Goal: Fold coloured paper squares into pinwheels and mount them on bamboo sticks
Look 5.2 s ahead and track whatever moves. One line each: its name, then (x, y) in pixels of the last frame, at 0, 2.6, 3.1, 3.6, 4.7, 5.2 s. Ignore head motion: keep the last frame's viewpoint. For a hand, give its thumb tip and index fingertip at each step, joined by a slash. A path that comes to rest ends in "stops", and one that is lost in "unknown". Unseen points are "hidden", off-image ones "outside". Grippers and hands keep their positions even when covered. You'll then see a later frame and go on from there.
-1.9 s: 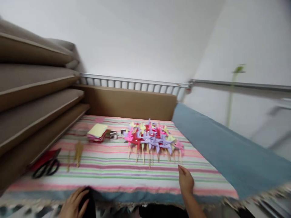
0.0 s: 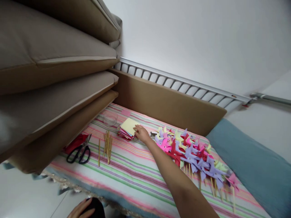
pale yellow paper square: (130, 126) (127, 126) (128, 125) (135, 123) (181, 210) outside
right hand: (136, 133)/(133, 128) (126, 133)/(128, 127) (128, 130)/(128, 128) (143, 125)/(139, 125) outside outside

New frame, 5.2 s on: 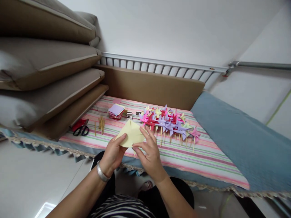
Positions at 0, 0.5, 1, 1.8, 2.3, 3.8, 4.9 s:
pale yellow paper square: (131, 133) (134, 136) (135, 137) (137, 142) (136, 142) (131, 139) (131, 142)
left hand: (128, 133)/(131, 129) (133, 136)/(135, 132) (139, 142)/(138, 132) (138, 144)/(136, 139) (137, 142)/(136, 142) unknown
right hand: (136, 146)/(133, 147) (139, 140)/(137, 142) (139, 141)/(139, 142) (138, 142)/(141, 126) (137, 140)/(141, 127) (141, 150)/(135, 149) (136, 144)/(135, 145)

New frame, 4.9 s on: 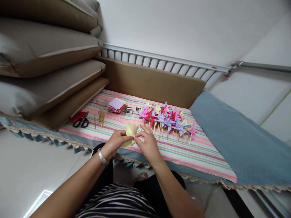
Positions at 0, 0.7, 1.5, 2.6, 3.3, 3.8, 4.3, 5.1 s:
pale yellow paper square: (131, 134) (135, 144) (133, 137) (126, 134) (128, 136) (128, 136) (131, 143) (130, 136)
left hand: (135, 137)/(135, 137) (133, 145)/(135, 144) (133, 137)/(134, 135) (126, 134)/(126, 135) (131, 138)/(130, 137) (131, 138)/(131, 137) (132, 143)/(132, 142) (133, 136)/(132, 135)
right hand: (136, 137)/(135, 138) (136, 141)/(136, 123) (134, 134)/(140, 123) (135, 144)/(130, 144) (132, 138)/(131, 139) (132, 138)/(131, 138) (134, 140)/(131, 128) (131, 134)/(133, 122)

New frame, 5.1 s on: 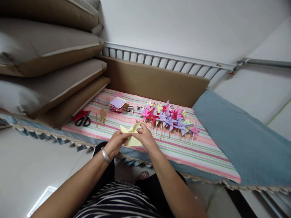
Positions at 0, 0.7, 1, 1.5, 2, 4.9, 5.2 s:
pale yellow paper square: (131, 135) (128, 133) (128, 134) (129, 136) (129, 135) (113, 104) (115, 106)
left hand: (134, 135)/(134, 134) (129, 131)/(128, 132) (130, 134)/(130, 132) (133, 137)/(133, 135) (134, 137)/(134, 135) (114, 104)/(112, 104) (116, 106)/(114, 107)
right hand: (132, 133)/(135, 121) (139, 141)/(134, 138) (137, 140)/(134, 139) (134, 136)/(133, 138) (134, 136)/(133, 137) (130, 108)/(131, 108) (132, 119)/(132, 121)

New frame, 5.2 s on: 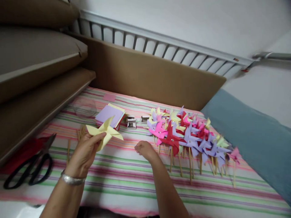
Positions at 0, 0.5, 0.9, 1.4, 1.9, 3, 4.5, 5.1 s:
pale yellow paper square: (105, 131) (113, 131) (115, 136) (112, 136) (114, 136) (125, 141) (127, 142) (126, 143)
small metal pin: hidden (135, 147) (134, 149) (133, 152) hidden (129, 141) stops
left hand: (107, 133)/(103, 133) (115, 131)/(113, 129) (118, 136)/(116, 135) (116, 135)/(114, 134) (117, 136)/(115, 134) (129, 140)/(128, 139) (130, 142)/(130, 139) (131, 143)/(131, 139)
right hand: (136, 144)/(136, 147) (138, 147)/(135, 147) (135, 150)/(132, 151) (136, 148)/(132, 148) (136, 148)/(134, 150) (131, 142)/(129, 143) stops

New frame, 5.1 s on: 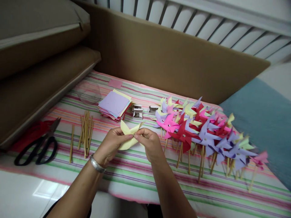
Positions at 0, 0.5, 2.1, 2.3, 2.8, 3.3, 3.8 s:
pale yellow paper square: (130, 134) (130, 136) (99, 148) (123, 151) (144, 143) (138, 142) (136, 140)
bamboo stick: hidden hidden hidden (130, 132) (140, 131) (134, 131) (133, 133)
left hand: (136, 135)/(136, 131) (135, 136)/(135, 133) (102, 150)/(106, 149) (122, 152)/(123, 151) (140, 139)/(142, 140) (130, 136)/(136, 136) (130, 136)/(132, 135)

